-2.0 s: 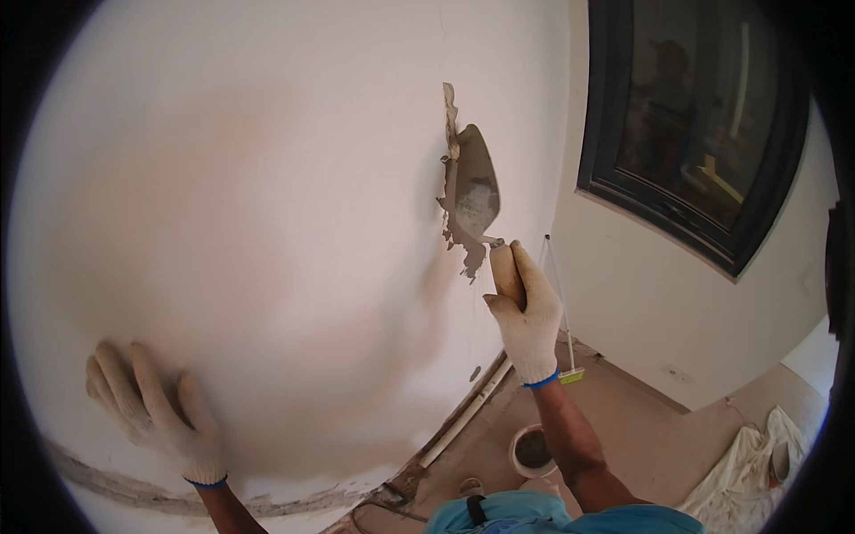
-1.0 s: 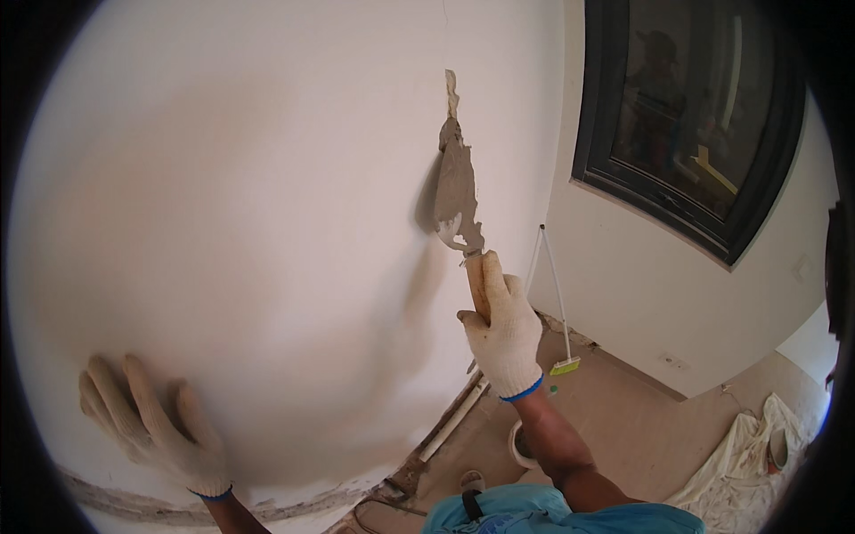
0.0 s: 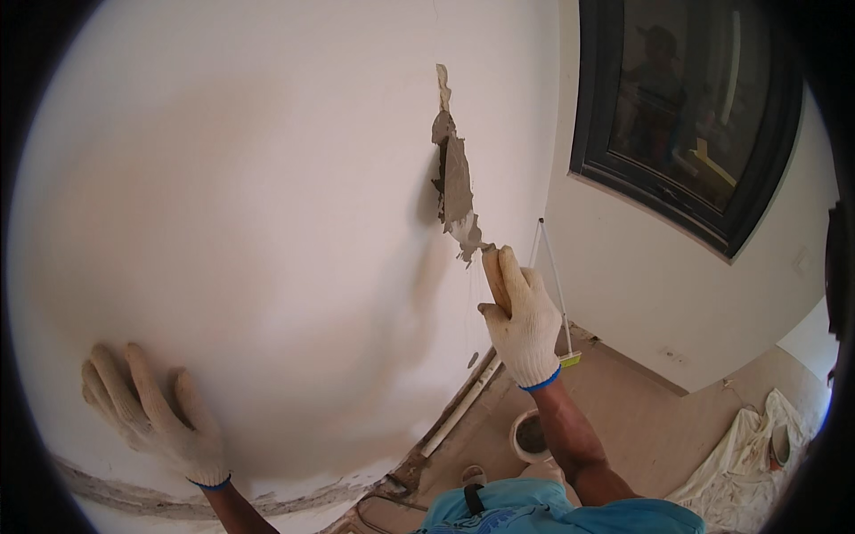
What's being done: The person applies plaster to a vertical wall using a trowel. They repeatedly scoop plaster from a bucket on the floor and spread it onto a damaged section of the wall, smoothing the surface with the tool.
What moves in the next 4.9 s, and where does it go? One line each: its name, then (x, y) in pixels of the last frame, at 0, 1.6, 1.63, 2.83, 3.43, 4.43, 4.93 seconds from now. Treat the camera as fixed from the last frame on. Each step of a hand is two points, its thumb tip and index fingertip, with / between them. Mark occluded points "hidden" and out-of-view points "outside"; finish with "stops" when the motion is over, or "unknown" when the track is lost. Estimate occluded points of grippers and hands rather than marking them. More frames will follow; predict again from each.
metal trowel with wooden handle: (464, 230) (451, 175) (450, 179) (466, 194) (467, 197) (465, 217) (467, 222)
right hand: (490, 307)/(508, 249) (479, 261)/(498, 196) (478, 265)/(496, 201) (510, 255)/(502, 219) (507, 255)/(501, 219) (498, 279)/(502, 235) (493, 286)/(504, 240)

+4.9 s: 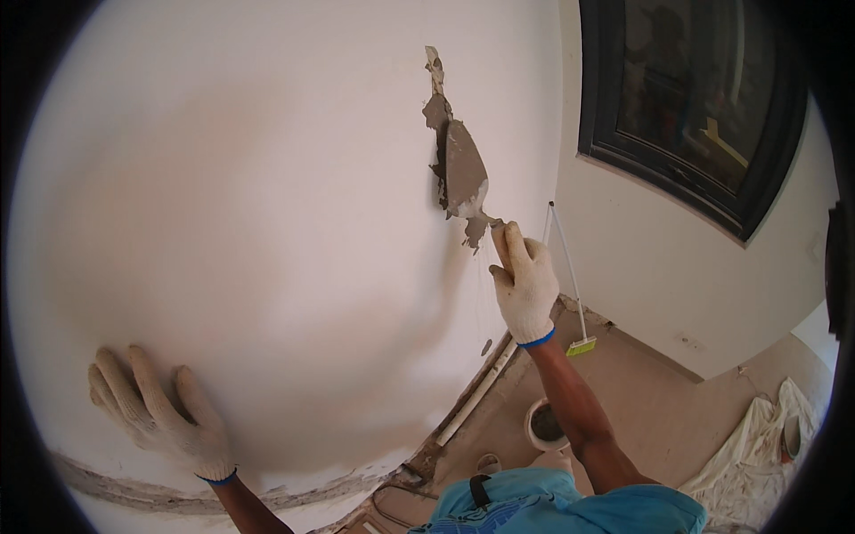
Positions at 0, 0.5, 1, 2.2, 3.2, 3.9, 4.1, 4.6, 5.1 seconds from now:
metal trowel with wooden handle: (472, 207) (486, 234) (464, 219) (470, 332) (594, 440) (563, 445) (558, 447) (552, 438) (549, 432)
left hand: (169, 368)/(130, 342) (168, 368)/(129, 341) (169, 366)/(130, 338) (169, 366)/(134, 341) (420, 511)/(412, 510) (496, 446)/(487, 440) (509, 441)/(499, 438) (491, 466)/(486, 455) (490, 462)/(485, 452)
right hand: (501, 272)/(509, 224) (503, 295)/(518, 249) (485, 283)/(496, 238) (497, 378)/(508, 340) (600, 460)/(596, 460) (567, 465)/(573, 462) (562, 465)/(567, 462) (565, 448)/(567, 446) (561, 437)/(562, 438)

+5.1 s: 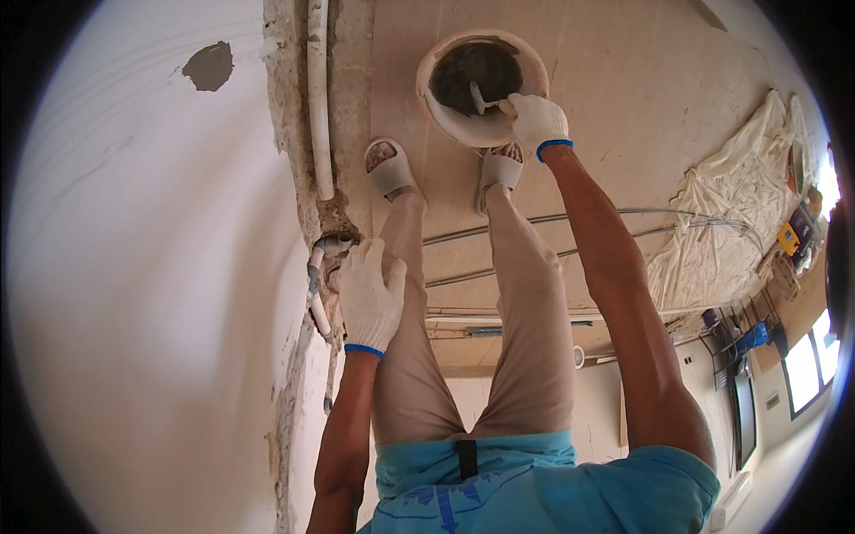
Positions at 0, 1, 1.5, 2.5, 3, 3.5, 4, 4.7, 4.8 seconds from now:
metal trowel with wooden handle: (482, 103) (478, 112) (488, 122) hidden hidden hidden hidden hidden hidden
left hand: (398, 264)/(379, 243) (398, 261)/(377, 241) (399, 257)/(380, 239) outside unknown
right hand: (512, 108)/(513, 107) (511, 118)/(508, 107) (527, 147)/(516, 123) unknown

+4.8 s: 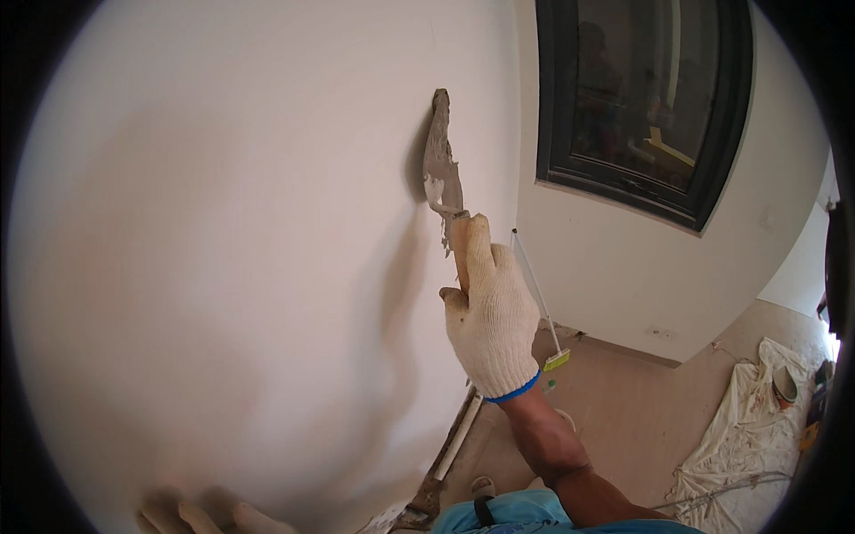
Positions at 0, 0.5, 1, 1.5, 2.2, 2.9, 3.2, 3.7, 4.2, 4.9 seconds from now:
metal trowel with wooden handle: (442, 200) (441, 213) (442, 236) (459, 218) (469, 196) (452, 234) (469, 212) (466, 194) (447, 221) (459, 212)
left hand: (232, 507)/(176, 503) (244, 514)/(179, 504) (234, 498)/(221, 509) (217, 499)/(204, 508) (227, 496)/(219, 505) (219, 490)/(222, 507) (223, 489)/(223, 506) (232, 499)/(187, 488) (217, 489)/(223, 504) (215, 492)/(219, 501)
right hand: (460, 294)/(478, 216) (463, 305)/(473, 234) (456, 327)/(471, 255) (488, 309)/(510, 235) (510, 272)/(519, 206) (478, 314)/(489, 254) (502, 294)/(513, 239) (510, 269)/(502, 217) (476, 298)/(478, 246) (485, 292)/(498, 235)

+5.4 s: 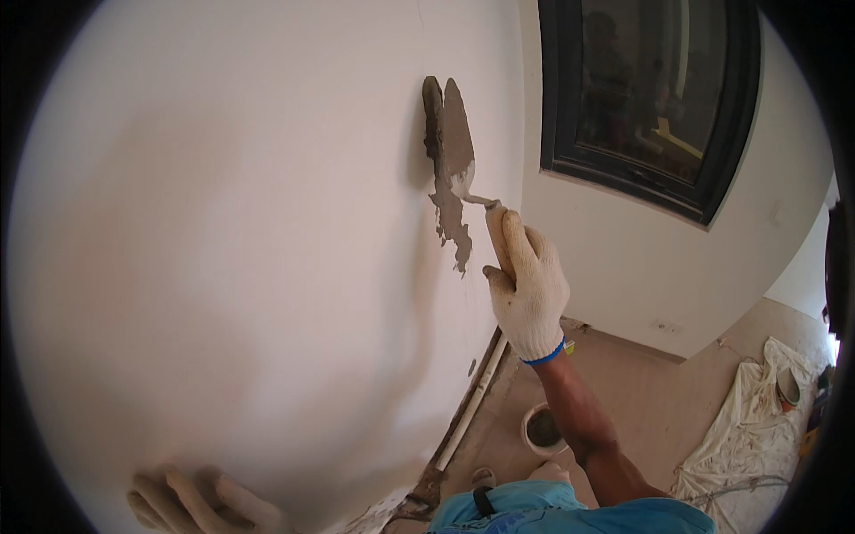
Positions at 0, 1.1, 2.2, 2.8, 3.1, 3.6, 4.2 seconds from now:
metal trowel with wooden handle: (465, 188) (453, 221) (448, 186) (451, 195) (456, 213) (454, 208) (449, 219)
left hand: (203, 477)/(208, 488) (205, 477)/(210, 491) (205, 477)/(213, 490) (204, 474)/(211, 491) (208, 479)/(155, 458) (202, 476)/(203, 482) (202, 476)/(214, 491)
right hand: (496, 276)/(505, 219) (481, 297)/(489, 243) (480, 267)/(485, 209) (478, 275)/(487, 217) (481, 292)/(498, 237) (481, 284)/(500, 224) (480, 286)/(479, 243)

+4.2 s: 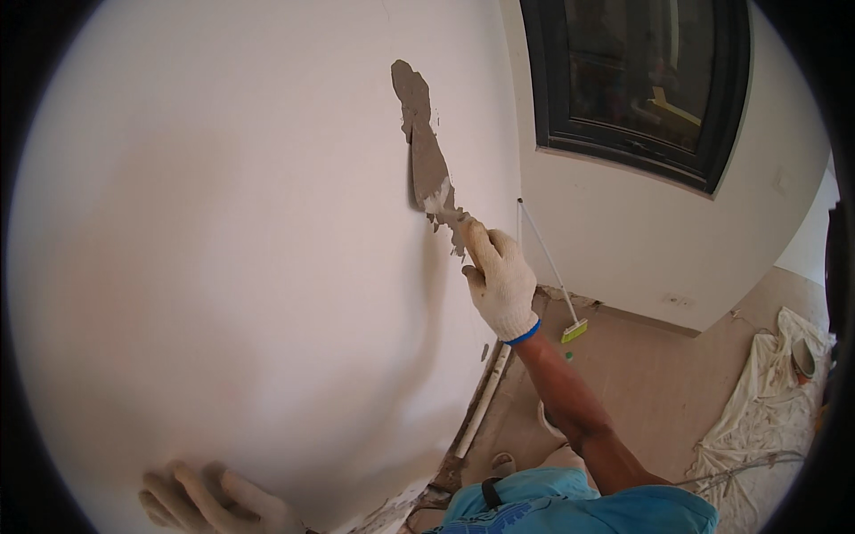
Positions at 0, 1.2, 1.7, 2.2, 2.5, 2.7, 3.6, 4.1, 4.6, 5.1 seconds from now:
metal trowel with wooden handle: (440, 204) (441, 211) (446, 198) (455, 202) (436, 158) (425, 158) (442, 202) (435, 186) (435, 182) (442, 200)
right hand: (477, 269)/(471, 226) (483, 276)/(476, 232) (485, 264)/(476, 219) (489, 271)/(491, 223) (482, 234)/(480, 181) (477, 230)/(469, 178) (477, 272)/(472, 224) (477, 261)/(474, 209) (476, 260)/(474, 207) (477, 277)/(480, 223)

